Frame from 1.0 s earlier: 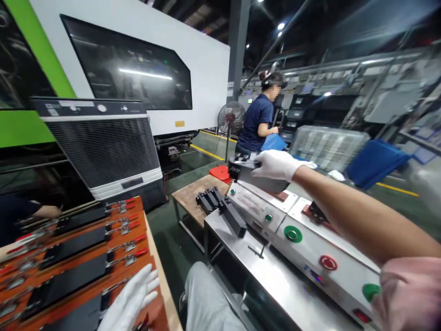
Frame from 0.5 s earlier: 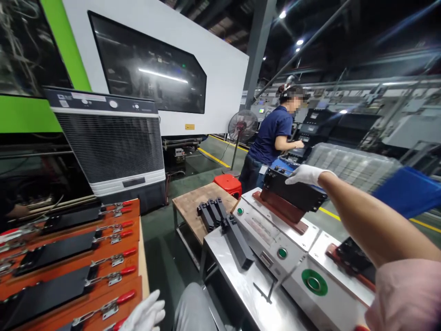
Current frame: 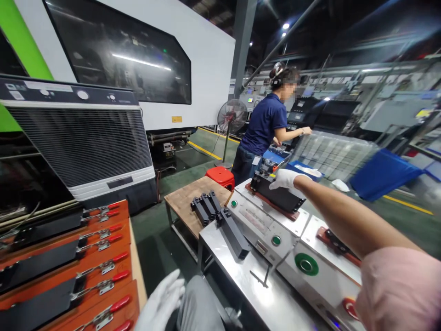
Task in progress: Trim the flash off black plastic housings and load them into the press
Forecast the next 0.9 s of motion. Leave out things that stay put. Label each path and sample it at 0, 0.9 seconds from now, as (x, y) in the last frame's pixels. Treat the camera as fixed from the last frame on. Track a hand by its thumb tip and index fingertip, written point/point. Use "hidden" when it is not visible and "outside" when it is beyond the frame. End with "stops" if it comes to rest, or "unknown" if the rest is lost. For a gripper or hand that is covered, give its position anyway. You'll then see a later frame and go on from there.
left hand: (182, 280)/(183, 269) (238, 214)/(235, 204)
right hand: (271, 188)/(274, 183) (278, 238)/(276, 245)

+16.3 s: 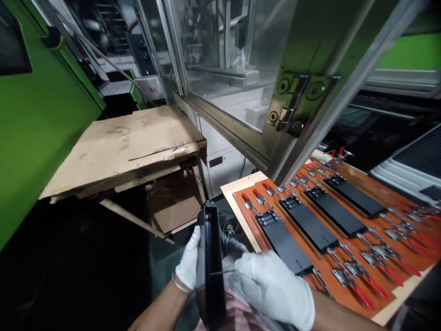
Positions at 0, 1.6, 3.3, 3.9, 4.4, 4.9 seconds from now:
black plastic housing: (210, 265) (224, 264) (242, 256) (230, 263) (226, 268) (213, 271)
thin metal trimming blade: (225, 272) (250, 206) (247, 212) (238, 230) (232, 237) (267, 233)
left hand: (203, 227)/(213, 236) (222, 233)/(228, 250) (228, 231)/(228, 229) (219, 230)/(224, 233) (215, 234)/(223, 238) (208, 231)/(218, 238)
right hand: (239, 257)/(245, 270) (266, 215)/(262, 220) (257, 221)/(259, 237) (255, 235)/(253, 244) (251, 236)/(250, 247) (266, 235)/(263, 237)

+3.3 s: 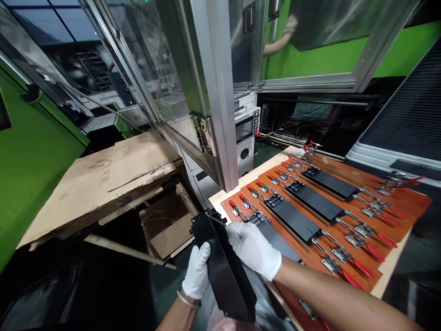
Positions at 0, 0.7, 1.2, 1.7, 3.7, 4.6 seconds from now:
black plastic housing: (224, 267) (212, 276) (207, 282) (193, 288) hidden (206, 267)
thin metal trimming blade: (220, 222) (212, 241) (204, 249) (240, 239) (218, 260) (219, 282)
left hand: (208, 244)/(210, 242) (198, 246)/(205, 247) (194, 250)/(203, 252) (185, 248)/(198, 253) unknown
right hand: (230, 229)/(234, 244) (228, 243)/(226, 252) (221, 245)/(221, 256) (238, 241)/(237, 244) (229, 250)/(224, 259) (230, 277)/(226, 290)

